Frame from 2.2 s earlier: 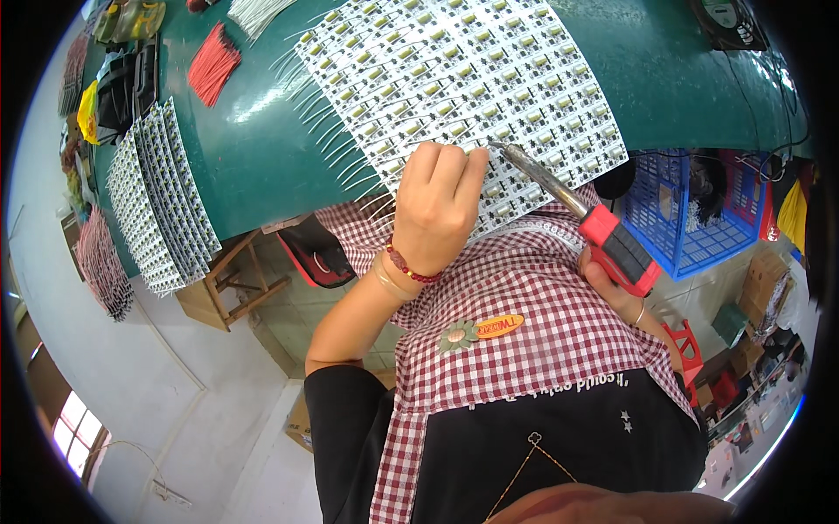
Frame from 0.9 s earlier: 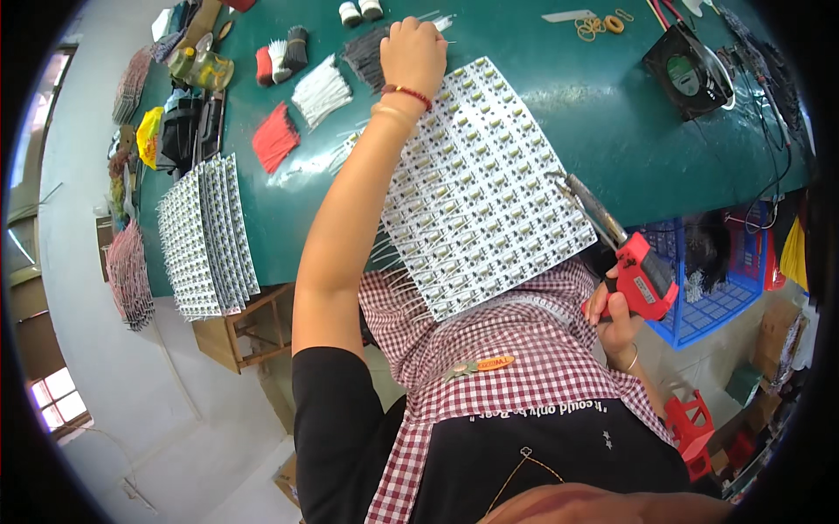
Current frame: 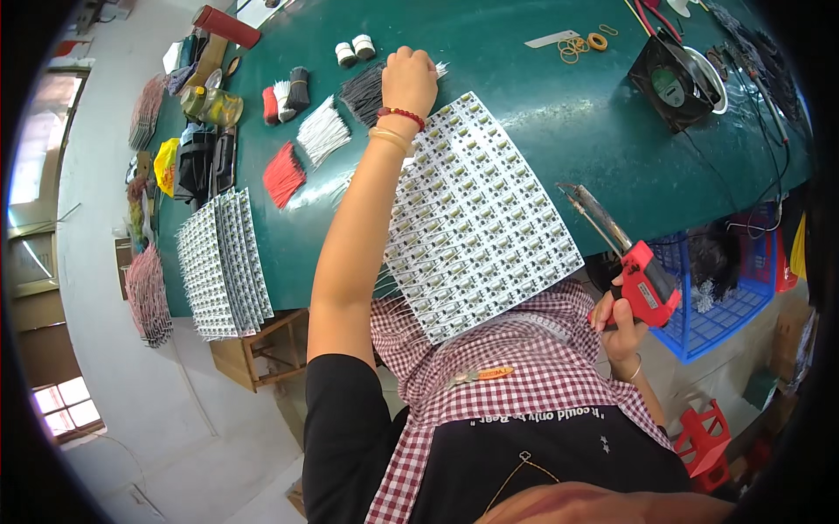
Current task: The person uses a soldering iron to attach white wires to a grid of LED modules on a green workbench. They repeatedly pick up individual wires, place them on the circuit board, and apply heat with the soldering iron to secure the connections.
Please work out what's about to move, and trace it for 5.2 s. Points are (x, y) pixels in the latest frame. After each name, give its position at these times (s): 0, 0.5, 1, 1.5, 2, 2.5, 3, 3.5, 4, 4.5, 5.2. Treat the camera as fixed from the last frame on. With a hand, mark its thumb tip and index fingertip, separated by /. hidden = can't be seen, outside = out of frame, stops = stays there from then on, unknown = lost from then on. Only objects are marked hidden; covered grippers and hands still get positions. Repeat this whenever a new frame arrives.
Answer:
red and black soldering gun: (637, 262) (635, 263) (640, 244) (574, 201) (569, 225) (617, 225) (651, 222) (635, 208) (559, 238) stops
small bunch of white wires: (438, 68) (441, 69) (459, 116) (538, 269) (535, 283) (559, 374) (656, 489) (604, 398) (527, 290) stops
left hand: (434, 73)/(430, 71) (433, 83)/(434, 73) (451, 124)/(465, 120) (532, 274)/(537, 266) (527, 285)/(534, 277) (558, 382)/(558, 378) (639, 494)/(635, 491) (580, 475)/(581, 472) (523, 296)/(524, 293) (519, 298)/(521, 292) (515, 297)/(516, 289)
right hand: (620, 300)/(616, 275) (616, 302)/(614, 276) (627, 284)/(620, 255) (550, 263)/(554, 240) (547, 278)/(550, 265) (584, 272)/(593, 243) (619, 264)/(630, 235) (612, 249)/(619, 221) (527, 294)/(536, 277) stops

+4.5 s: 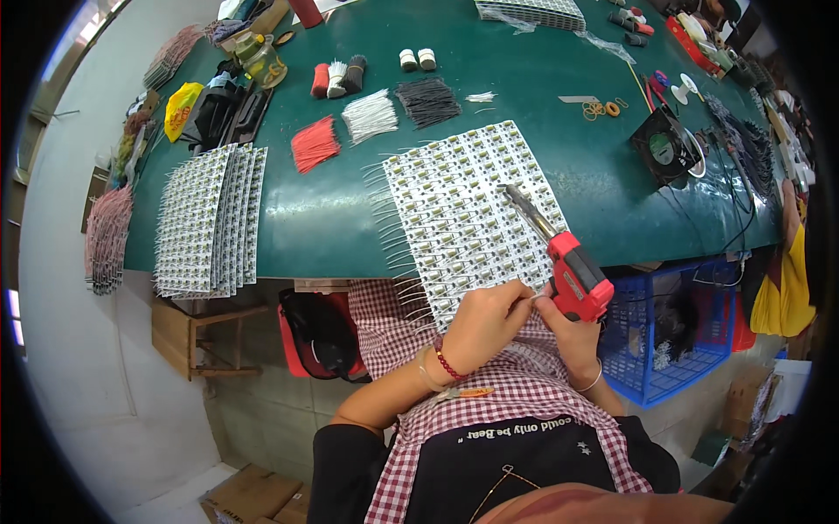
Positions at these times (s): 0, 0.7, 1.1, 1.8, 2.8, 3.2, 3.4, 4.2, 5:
red and black soldering gun: (565, 253) (561, 254) (562, 257) (568, 258) (580, 321) (570, 330) (573, 339) (579, 338) (571, 344)
small bunch of white wires: (535, 296) (531, 295) (534, 297) (534, 302) (479, 270) (477, 270) (477, 269) (480, 268) (486, 276)
left hand: (528, 300)/(528, 296) (522, 301)/(525, 293) (522, 302)/(524, 295) (523, 308)/(524, 302) (464, 285)/(485, 269) (464, 283)/(485, 270) (466, 282)/(487, 269) (467, 280)/(487, 269) (476, 295)/(488, 277)
right hand: (536, 302)/(545, 288) (533, 302)/(542, 289) (534, 304)/(541, 293) (539, 304)/(543, 295) (567, 359)/(566, 341) (556, 368)/(558, 358) (552, 377)/(556, 367) stops

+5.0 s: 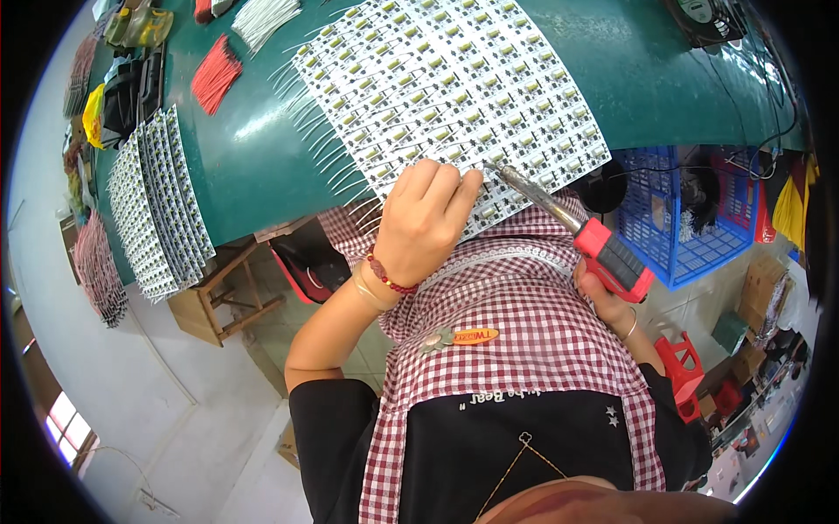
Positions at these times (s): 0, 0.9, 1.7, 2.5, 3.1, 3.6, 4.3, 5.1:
red and black soldering gun: (593, 237) (602, 240) (592, 251) (601, 256) (592, 256) (596, 256) (603, 255) (601, 264)
small bunch of white wires: (469, 172) (471, 171) (476, 176) (469, 184) (479, 188) (478, 188) (479, 188) (482, 194)
left hand: (460, 200)/(471, 173) (456, 196)/(473, 174) (455, 202)/(482, 179) (453, 203)/(474, 183) (467, 212)/(484, 187) (467, 210)/(483, 189) (472, 205)/(485, 189) (466, 216)/(490, 197)
right hand: (573, 282)/(575, 272) (579, 285)/(577, 273) (572, 294)/(575, 286) (575, 299)/(576, 294) (572, 298)/(574, 290) (574, 299)/(576, 291) (577, 298)/(577, 293) (576, 305)/(577, 299)

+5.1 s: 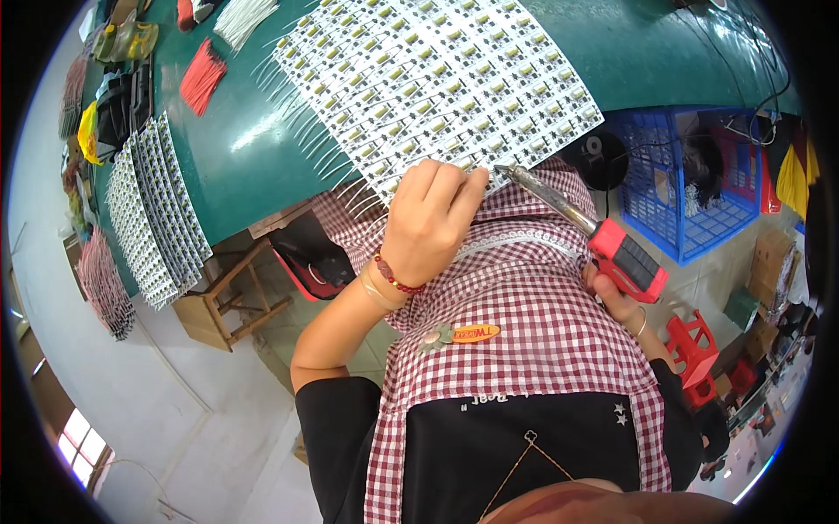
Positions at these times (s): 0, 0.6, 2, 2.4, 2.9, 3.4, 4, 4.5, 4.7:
red and black soldering gun: (607, 238) (611, 239) (612, 247) (660, 206) (645, 216) (625, 226) (626, 230) stops
small bunch of white wires: (473, 169) (472, 167) (481, 181) (469, 209) (501, 179) (504, 169) stops
left hand: (460, 194)/(482, 171) (458, 190)/(480, 170) (472, 198)/(489, 179) (464, 227)/(478, 204) (496, 190)/(511, 177) (500, 184)/(515, 169) stops
right hand: (584, 284)/(585, 277) (587, 283)/(587, 280) (589, 286)/(589, 278) (652, 252)/(630, 210) (639, 262)/(619, 222) (611, 267)/(606, 252) (606, 273)/(606, 263) (611, 271)/(609, 261) (611, 270)/(609, 263)

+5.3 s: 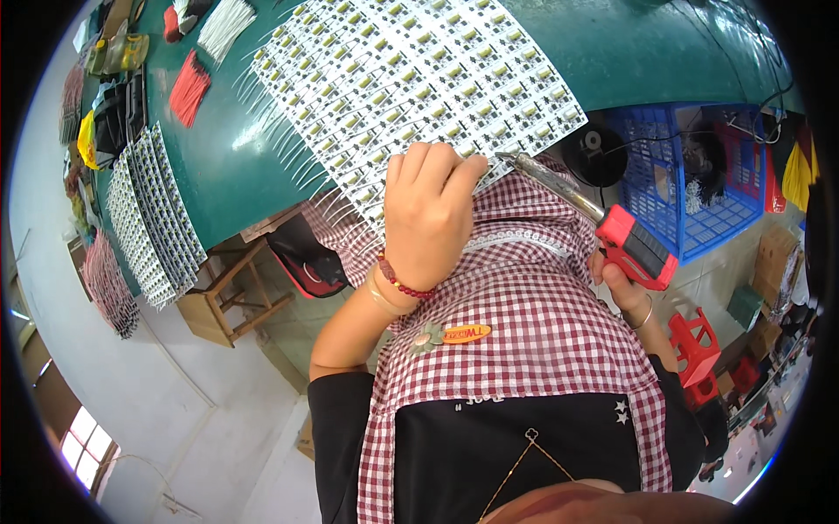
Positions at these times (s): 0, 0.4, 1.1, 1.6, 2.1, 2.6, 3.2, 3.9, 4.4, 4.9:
small bunch of white wires: (471, 156) (474, 155) (471, 154) (472, 153) (452, 166) (470, 152) (473, 152) (474, 152) (476, 152) (465, 156)
left hand: (464, 173)/(478, 163) (465, 172)/(481, 161) (466, 182)/(475, 162) (460, 179)/(479, 161) (439, 176)/(444, 169) (468, 167)/(475, 157) (465, 175)/(481, 155) (464, 177)/(481, 157) (466, 178)/(482, 157) (455, 170)/(469, 158)
right hand: (597, 268)/(595, 262) (591, 276)/(594, 268) (598, 276)/(599, 270) (598, 279)/(598, 271) (615, 270)/(600, 253) (595, 264)/(590, 259) (596, 272)/(597, 262) stops

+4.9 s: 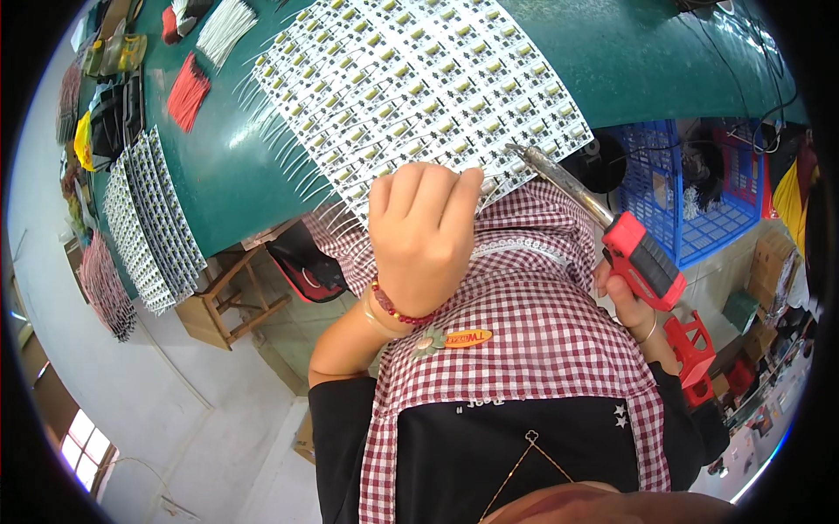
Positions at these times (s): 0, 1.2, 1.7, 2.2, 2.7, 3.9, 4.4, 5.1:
red and black soldering gun: (624, 234) (620, 239) (613, 221) (612, 222) (618, 217) (619, 216) (603, 210) (605, 216)
small bunch of white wires: (472, 172) (471, 149) (464, 150) (467, 147) (462, 151) (453, 134) stops
left hand: (461, 185)/(475, 174) (457, 173)/(475, 157) (453, 171)/(471, 152) (466, 177)/(470, 153) (449, 166)/(461, 156) (440, 161)/(456, 145) (449, 151)/(460, 141) (451, 154)/(463, 144)
right hand: (597, 282)/(598, 274) (592, 286)/(591, 274) (588, 271)/(585, 263) (588, 273)/(587, 264) (589, 268)/(587, 263) (590, 268)/(585, 260) (583, 259)/(579, 252) (581, 268)/(580, 253)

